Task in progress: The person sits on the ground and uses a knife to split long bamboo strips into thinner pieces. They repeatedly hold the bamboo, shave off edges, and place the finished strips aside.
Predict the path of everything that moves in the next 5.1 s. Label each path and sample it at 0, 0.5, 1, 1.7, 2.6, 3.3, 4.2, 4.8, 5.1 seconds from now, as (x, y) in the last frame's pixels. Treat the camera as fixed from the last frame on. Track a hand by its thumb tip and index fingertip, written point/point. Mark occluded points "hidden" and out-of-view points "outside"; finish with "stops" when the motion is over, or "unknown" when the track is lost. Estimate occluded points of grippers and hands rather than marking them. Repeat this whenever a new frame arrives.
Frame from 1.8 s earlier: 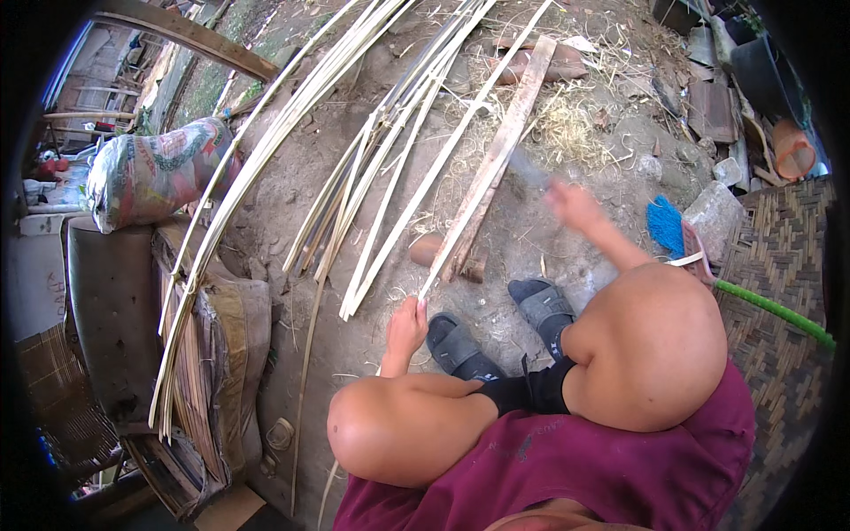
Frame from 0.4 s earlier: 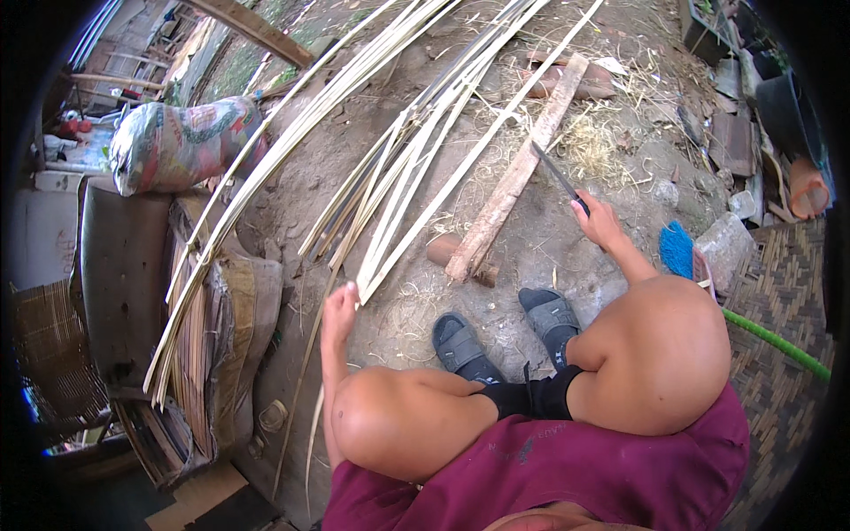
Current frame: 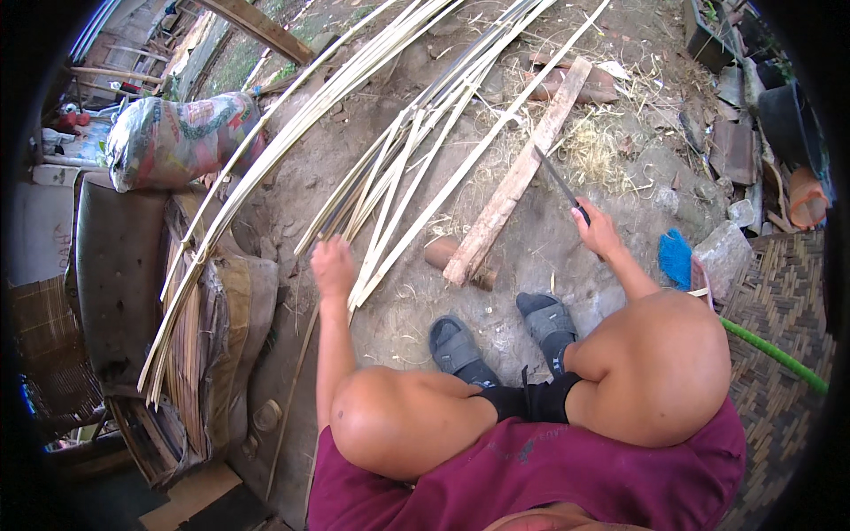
knife with dark handle: (563, 186) (562, 190) (482, 285) (521, 221) (508, 205) (514, 200) (496, 213) (488, 219) (483, 250)
long pale bamboo strip: (478, 151) (497, 70) (488, 127) (535, 129) (542, 133) (539, 140) stops
left hand: (347, 246)/(339, 238) (363, 231)/(349, 224) (445, 175)/(447, 187) (534, 145)/(525, 144) (537, 150)/(535, 152) (539, 148)/(531, 149) (536, 149)/(533, 153) stops
right hand: (575, 214)/(579, 201) (571, 214)/(575, 202) (516, 302)/(504, 280) (542, 252)/(537, 251) (537, 254)/(536, 252) (532, 249)/(532, 249) (531, 264)/(532, 269) (526, 275)/(525, 278) (525, 293)/(525, 294)

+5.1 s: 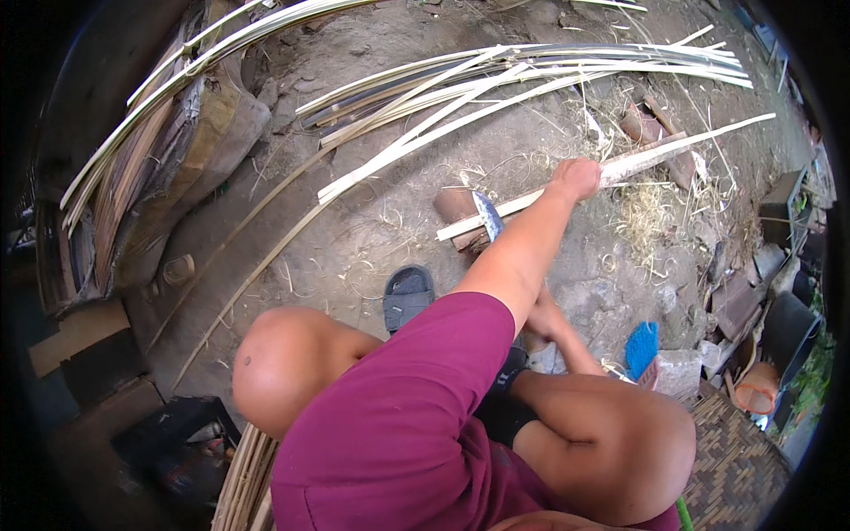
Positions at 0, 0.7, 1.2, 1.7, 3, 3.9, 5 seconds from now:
knife with dark handle: (495, 228) (478, 240) (459, 259) (571, 241) (525, 231) (646, 256) (541, 225)
long pale bamboo strip: (611, 171) (608, 171) (610, 172) (610, 173) (603, 192) (581, 196) (591, 194)
left hand: (596, 181)/(595, 182) (595, 181)/(592, 184) (593, 176)/(592, 180) (449, 175)/(448, 173) (415, 245)/(408, 249) (443, 245)/(433, 266) (425, 239)/(414, 258)
right hand: (510, 295)/(507, 294) (514, 293)/(510, 295) (492, 312)/(491, 311) (565, 282)/(585, 255) (567, 254)/(575, 239) (636, 256)/(645, 250) (546, 260)/(555, 239)

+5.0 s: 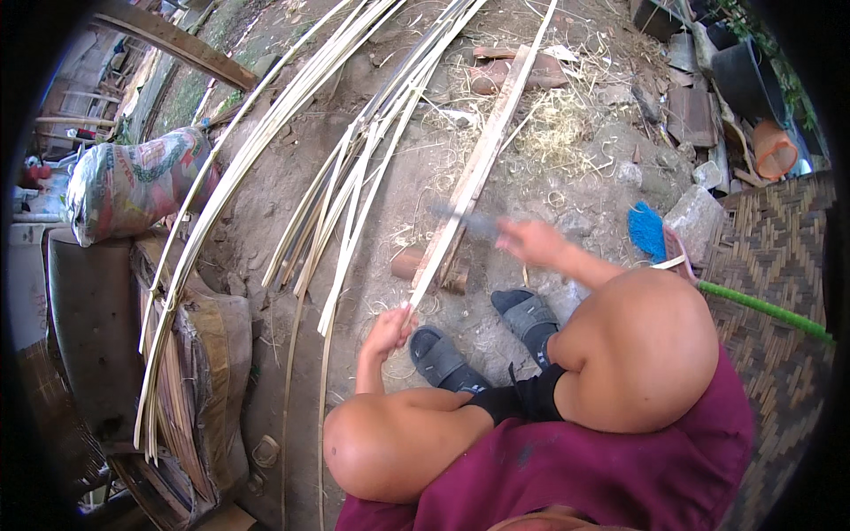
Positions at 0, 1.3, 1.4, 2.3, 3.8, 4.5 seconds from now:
knife with dark handle: (478, 223) (458, 290) (472, 222) (465, 260) (459, 266) (594, 102)
long pale bamboo strip: (478, 173) (464, 192) (445, 218) (458, 202) (451, 230) (436, 262)
left hand: (408, 304)/(412, 323) (401, 334)/(407, 355) (386, 354)/(392, 374) (408, 334)/(417, 354) (411, 307)/(413, 322) (371, 373)/(378, 388)
right hand: (502, 244)/(498, 223) (493, 288)/(485, 269) (498, 252)/(495, 233) (504, 236)/(499, 222) (494, 254)/(493, 236) (592, 119)/(602, 118)

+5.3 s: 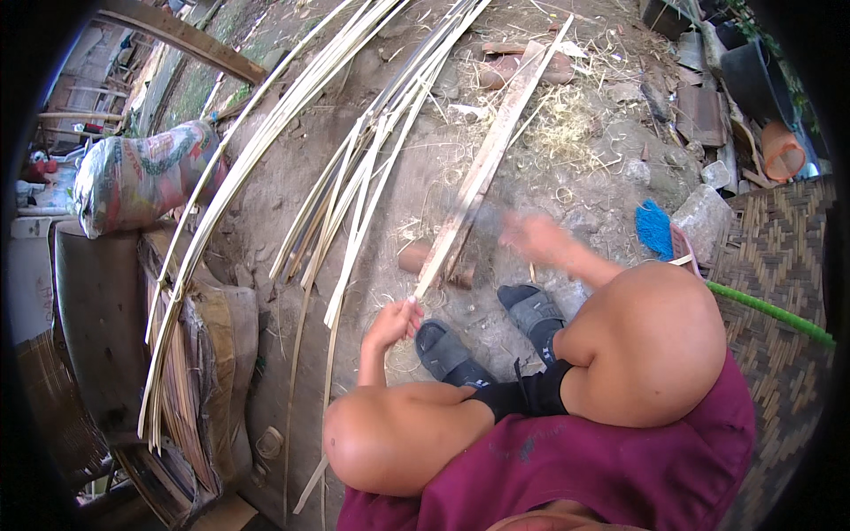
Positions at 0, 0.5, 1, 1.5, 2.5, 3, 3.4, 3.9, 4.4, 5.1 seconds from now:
knife with dark handle: (486, 219) (533, 181) (564, 149) (535, 179) (539, 147) (484, 253) (485, 248) (490, 243) (486, 243) (541, 176)
long pale bamboo strip: (441, 252) (453, 247) (449, 254) (454, 247) (444, 262) (441, 262) (437, 266) (436, 272) (433, 282) (342, 281)
left hand: (412, 299)/(419, 320) (415, 311)/(417, 324) (409, 311)/(414, 326) (422, 302)/(417, 308) (424, 300)/(427, 319) (418, 292)/(421, 311) (420, 290)/(425, 301) (423, 296)/(419, 299) (416, 302)/(422, 321) (331, 290)/(331, 298)
right hand: (512, 236)/(510, 216) (547, 203)/(549, 187) (568, 177)/(571, 165) (549, 202)/(551, 190) (550, 170)/(554, 162) (518, 254)/(512, 235) (519, 245)/(512, 223) (522, 258)/(517, 238) (511, 260)/(509, 240) (557, 200)/(560, 186)

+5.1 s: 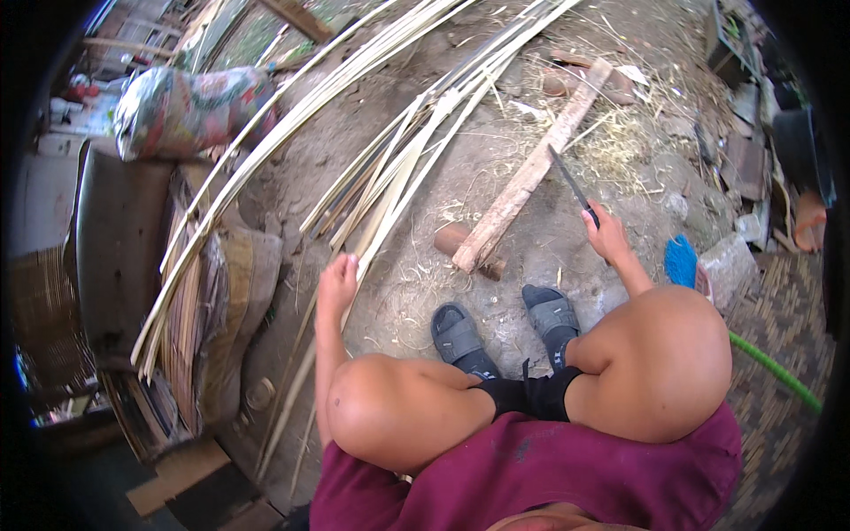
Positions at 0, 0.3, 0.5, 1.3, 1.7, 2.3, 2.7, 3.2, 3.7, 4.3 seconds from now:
knife with dark handle: (575, 189) (578, 190) (585, 188) (589, 193) (609, 208) stops
long pale bamboo strip: (365, 252) (327, 236) (336, 260) hidden hidden hidden hidden hidden hidden hidden
bunch of long bamboo strips: hidden hidden hidden (325, 250) (456, 164) (544, 137) (476, 111) (435, 90) (538, 119) (518, 170)
left hand: (354, 258)/(351, 266) (329, 233)/(322, 237) (353, 264)/(315, 251) (314, 290)/(305, 299) (378, 170)/(355, 128) (418, 326)/(395, 315) (467, 167)/(440, 172) (436, 135)/(415, 148) (478, 199)/(448, 167) (458, 310)/(450, 288)
right hand: (586, 215)/(590, 203) (590, 215)/(594, 202) (598, 214)/(601, 201) (598, 221)/(604, 205) (475, 228)/(469, 205) (585, 73)/(566, 79) (524, 99)/(493, 101) (494, 235)/(507, 198) (563, 69)/(542, 80) (568, 78)/(549, 83)

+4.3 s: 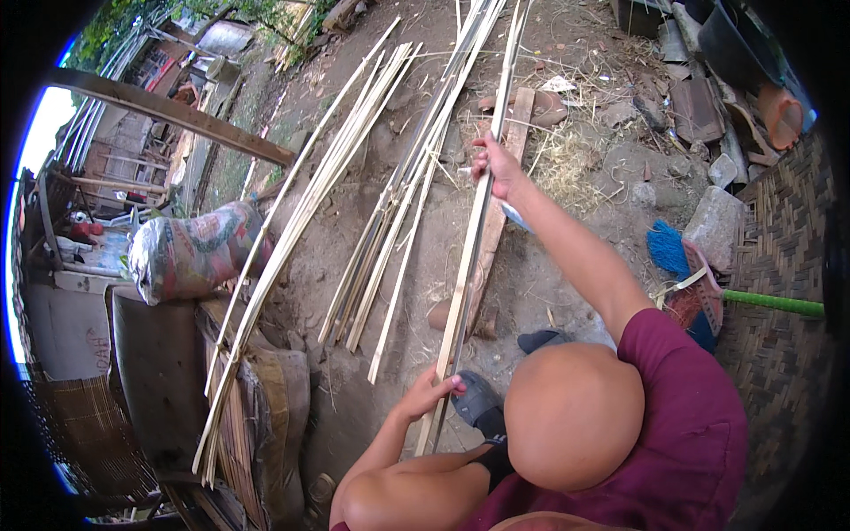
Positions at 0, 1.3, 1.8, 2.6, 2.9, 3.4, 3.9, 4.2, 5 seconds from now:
bunch of long bamboo strips: (471, 239) (482, 277) (497, 273) (495, 267) (490, 232) (480, 217) (440, 279) (440, 295) (482, 242)
left hand: (459, 378)/(452, 359) (451, 364)/(457, 371) (463, 370)/(469, 371) (471, 367)/(462, 378) (462, 381)/(448, 393) (441, 360)/(415, 355) (298, 410)/(296, 401) (296, 426)/(315, 396) (411, 443)/(397, 444)
right hand: (488, 131)/(474, 145) (513, 197)/(512, 199) (507, 198)/(505, 200) (513, 174)/(506, 184) (507, 138)/(497, 149) (462, 209)/(479, 165) (436, 274)/(434, 272) (431, 301)/(426, 303) (509, 177)/(496, 185)

